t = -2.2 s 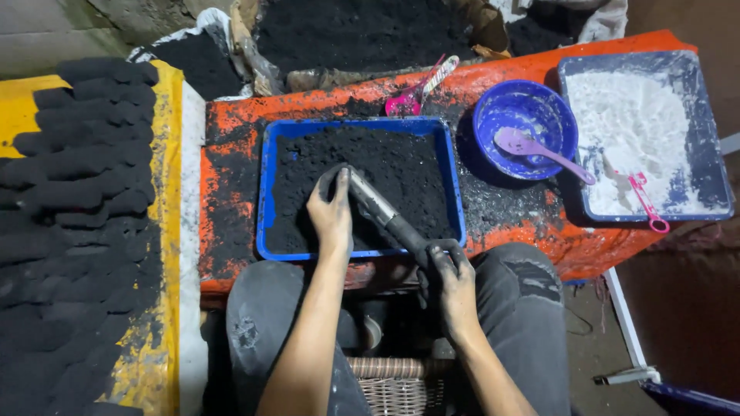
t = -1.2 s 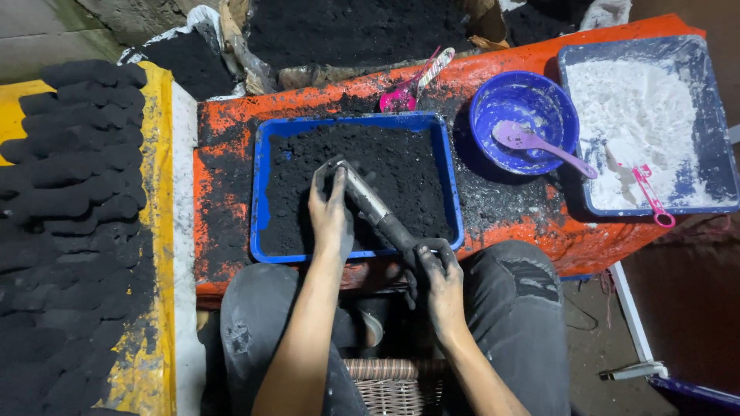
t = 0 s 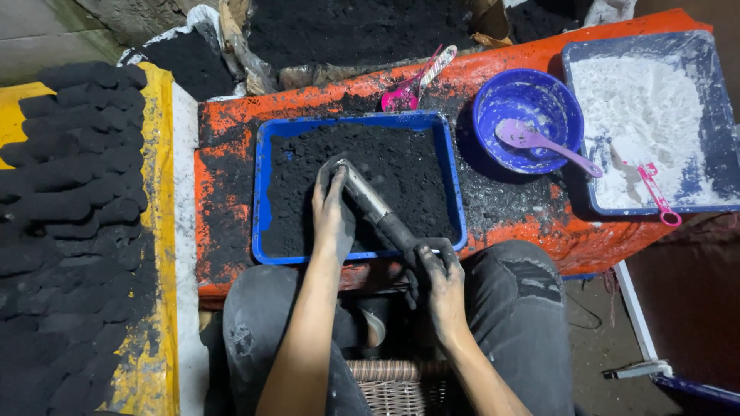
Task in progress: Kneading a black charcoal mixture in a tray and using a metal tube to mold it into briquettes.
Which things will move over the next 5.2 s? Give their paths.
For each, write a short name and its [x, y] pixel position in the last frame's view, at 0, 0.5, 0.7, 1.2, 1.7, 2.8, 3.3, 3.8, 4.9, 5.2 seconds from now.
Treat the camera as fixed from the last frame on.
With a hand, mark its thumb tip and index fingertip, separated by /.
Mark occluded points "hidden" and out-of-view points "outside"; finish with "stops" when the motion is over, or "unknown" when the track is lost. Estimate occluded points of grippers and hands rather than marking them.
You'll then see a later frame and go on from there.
metal tube mold with black plunger handle: [385, 217] [385, 217] [384, 216] [387, 216] [386, 217] [367, 229] [367, 229] [366, 230] [384, 227] [393, 221]
left hand: [350, 166]/[330, 165] [348, 168]/[339, 166] [342, 171]/[344, 174] [347, 171]/[350, 160] [349, 173]/[348, 166] [363, 184]/[357, 194] [365, 185]/[360, 192] [365, 187]/[361, 192] [399, 196]/[393, 209] [400, 179]/[397, 195]
right hand: [423, 247]/[418, 248] [428, 249]/[423, 250] [423, 249]/[419, 254] [426, 247]/[421, 252] [426, 249]/[421, 252] [377, 271]/[385, 277] [378, 272]/[376, 265] [377, 270]/[378, 269] [388, 256]/[393, 259] [400, 248]/[406, 237]

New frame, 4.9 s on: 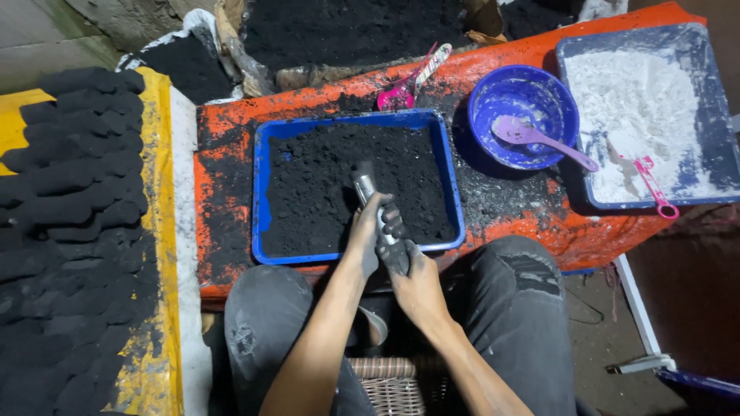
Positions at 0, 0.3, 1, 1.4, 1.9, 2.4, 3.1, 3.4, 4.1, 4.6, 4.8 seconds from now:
metal tube mold with black plunger handle: [382, 224] [390, 218] [425, 198] [424, 197] [428, 199] [429, 200] [429, 200] [426, 202] [396, 215] [389, 218] [387, 219]
black cylindrical charcoal briquette: [363, 168] [361, 168] [366, 174] [340, 180] [159, 226] [10, 271] [35, 252] [30, 248] hidden hidden hidden
left hand: [396, 193]/[390, 206] [396, 176]/[394, 193] [367, 195]/[370, 151] [356, 198]/[331, 156] [197, 234]/[145, 185] [51, 279]/outside [68, 264]/outside [75, 245]/outside [384, 174]/[355, 160] [365, 166]/[368, 175] [361, 170]/[368, 177]
right hand: [386, 252]/[391, 255] [397, 244]/[403, 234] [429, 218]/[424, 221] [425, 218]/[422, 219] [432, 218]/[430, 219] [429, 221]/[425, 225] [432, 220]/[428, 226] [428, 221]/[423, 226] [398, 238]/[408, 231] [395, 246]/[400, 240] [393, 246]/[398, 240]

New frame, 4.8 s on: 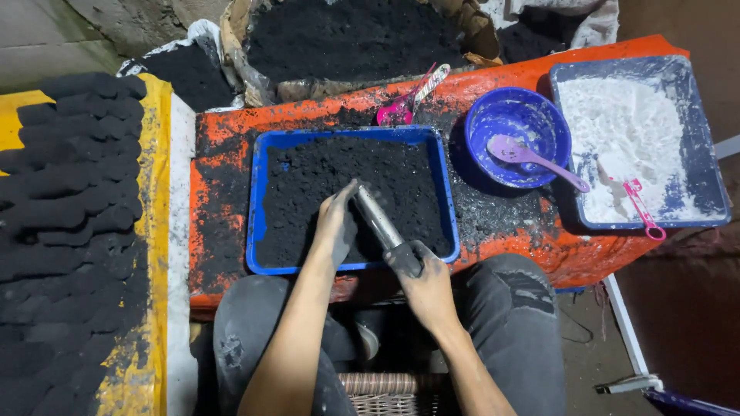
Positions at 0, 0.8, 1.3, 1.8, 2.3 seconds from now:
metal tube mold with black plunger handle: [384, 231] [387, 225] [373, 222] [402, 194] [382, 180]
left hand: [359, 182]/[367, 189] [359, 175]/[353, 172] [323, 165]/[320, 168] [372, 225]/[386, 184] [356, 212]/[359, 169]
right hand: [390, 259]/[395, 253] [392, 255]/[398, 250] [404, 275]/[422, 247] [421, 177]/[443, 168] [405, 180]/[392, 128]

